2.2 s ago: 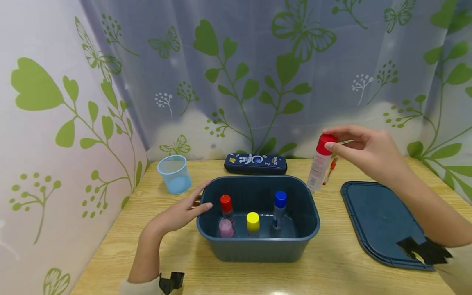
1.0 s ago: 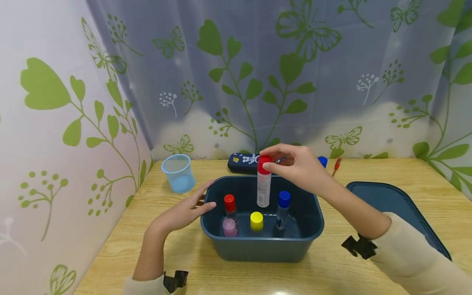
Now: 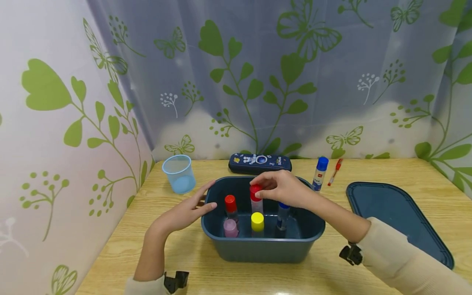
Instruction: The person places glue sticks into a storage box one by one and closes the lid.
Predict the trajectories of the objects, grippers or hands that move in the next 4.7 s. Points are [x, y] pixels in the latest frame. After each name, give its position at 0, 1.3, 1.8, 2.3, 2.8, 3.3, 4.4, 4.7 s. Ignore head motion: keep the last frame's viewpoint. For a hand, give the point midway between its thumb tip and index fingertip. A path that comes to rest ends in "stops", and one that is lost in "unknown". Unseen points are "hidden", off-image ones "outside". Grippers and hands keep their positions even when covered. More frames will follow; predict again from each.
blue and white glue stick: [319, 174] [319, 174] [319, 174] [319, 174] [319, 174] [320, 173] [324, 171] [331, 165]
right hand: [253, 188] [254, 196] [255, 195] [262, 187] [300, 154] [317, 157] [323, 155] [329, 147]

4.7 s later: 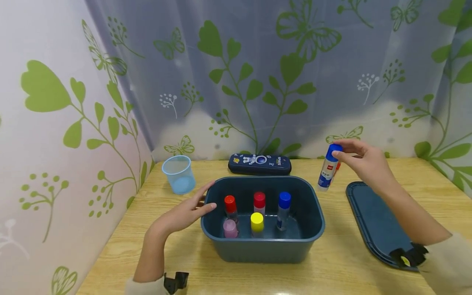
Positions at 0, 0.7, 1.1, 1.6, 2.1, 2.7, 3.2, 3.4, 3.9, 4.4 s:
blue and white glue stick: [330, 166] [324, 169] [309, 183] [293, 208] [287, 220] [286, 228] stops
right hand: [328, 148] [325, 147] [309, 160] [291, 184] [284, 201] [283, 215] [283, 217] [283, 217] [286, 213] [326, 195]

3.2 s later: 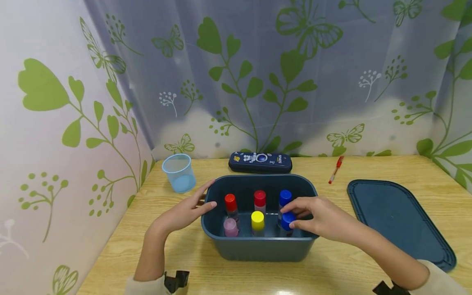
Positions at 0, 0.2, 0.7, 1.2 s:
right hand: [283, 216] [283, 216] [287, 212] [327, 194]

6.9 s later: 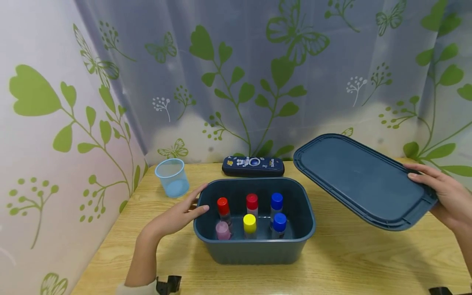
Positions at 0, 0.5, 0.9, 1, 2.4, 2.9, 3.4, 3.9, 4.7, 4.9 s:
dark blue storage box lid: [364, 186] [337, 176] [317, 177] [314, 177] [280, 185] [265, 185] [253, 176] [256, 174] [256, 164] [254, 161]
left hand: [210, 192] [210, 191] [205, 179] [204, 177] [222, 170] [208, 177] [200, 176] [200, 172] stops

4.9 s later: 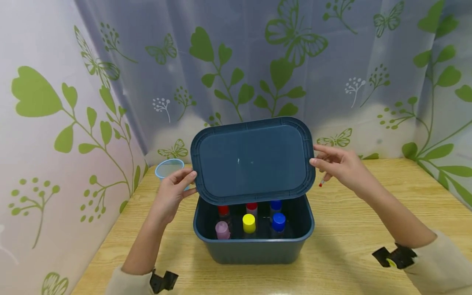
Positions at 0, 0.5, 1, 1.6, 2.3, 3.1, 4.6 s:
dark blue storage box lid: [253, 161] [256, 160] [258, 163] [258, 172] [256, 179] [253, 191] [253, 206]
left hand: [199, 171] [200, 171] [202, 170] [201, 169] [202, 174] [206, 185] [210, 195]
right hand: [307, 152] [305, 161] [308, 161] [306, 162] [305, 165] [294, 183] [289, 198]

